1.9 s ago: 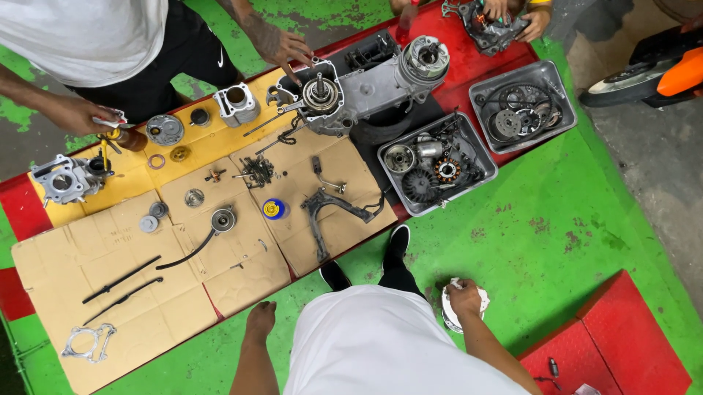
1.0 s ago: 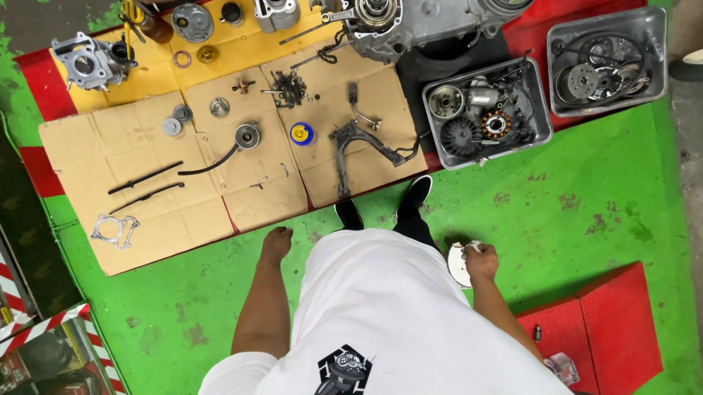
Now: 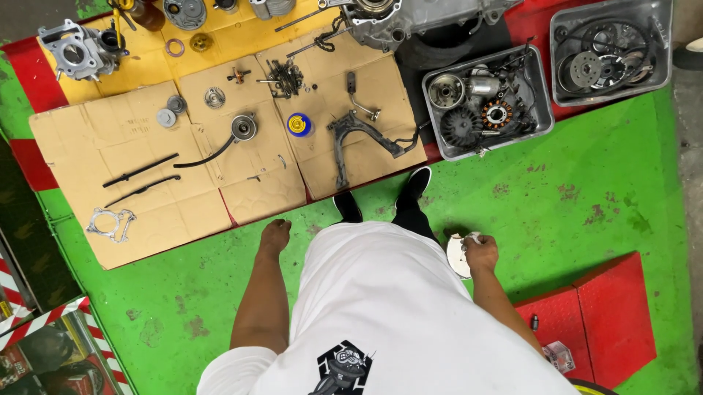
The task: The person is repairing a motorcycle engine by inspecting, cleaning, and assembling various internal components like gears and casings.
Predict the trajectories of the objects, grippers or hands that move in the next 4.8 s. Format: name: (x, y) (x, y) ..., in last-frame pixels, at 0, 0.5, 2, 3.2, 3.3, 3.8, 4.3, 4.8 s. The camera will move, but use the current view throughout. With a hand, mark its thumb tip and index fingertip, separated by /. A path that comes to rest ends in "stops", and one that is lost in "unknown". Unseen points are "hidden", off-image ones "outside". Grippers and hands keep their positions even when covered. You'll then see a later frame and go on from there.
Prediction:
small crumpled white rag: (475, 237) (474, 236) (472, 239) (471, 235) (472, 235) (473, 250) (497, 265) (533, 254)
left hand: (289, 220)/(282, 221) (290, 217)/(283, 217) (289, 219)/(281, 220) (289, 221)/(282, 221) (289, 220)/(283, 220) (285, 222)/(283, 229) (303, 227)/(295, 227) (348, 247)/(336, 245)
right hand: (469, 240)/(477, 238) (466, 238)/(476, 238) (466, 240)/(474, 239) (466, 238)/(472, 242) (465, 238)/(472, 242) (468, 252)/(473, 256) (495, 266)/(500, 272) (531, 257)/(536, 261)

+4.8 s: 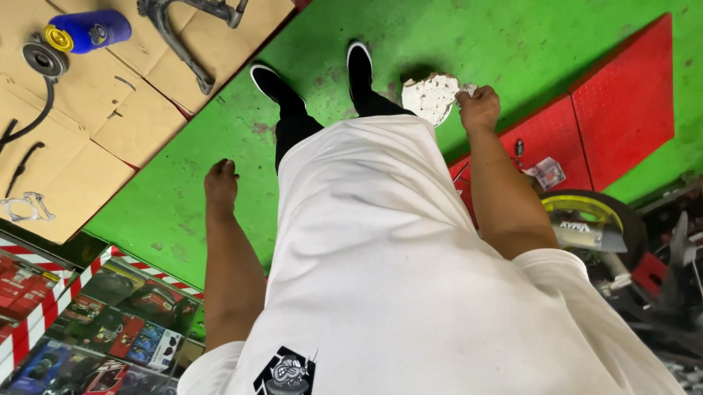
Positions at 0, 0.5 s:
small crumpled white rag: (468, 90) (474, 77)
left hand: (231, 162)/(227, 161) (251, 153)/(244, 154)
right hand: (465, 95)/(473, 98) (471, 81)/(482, 75)

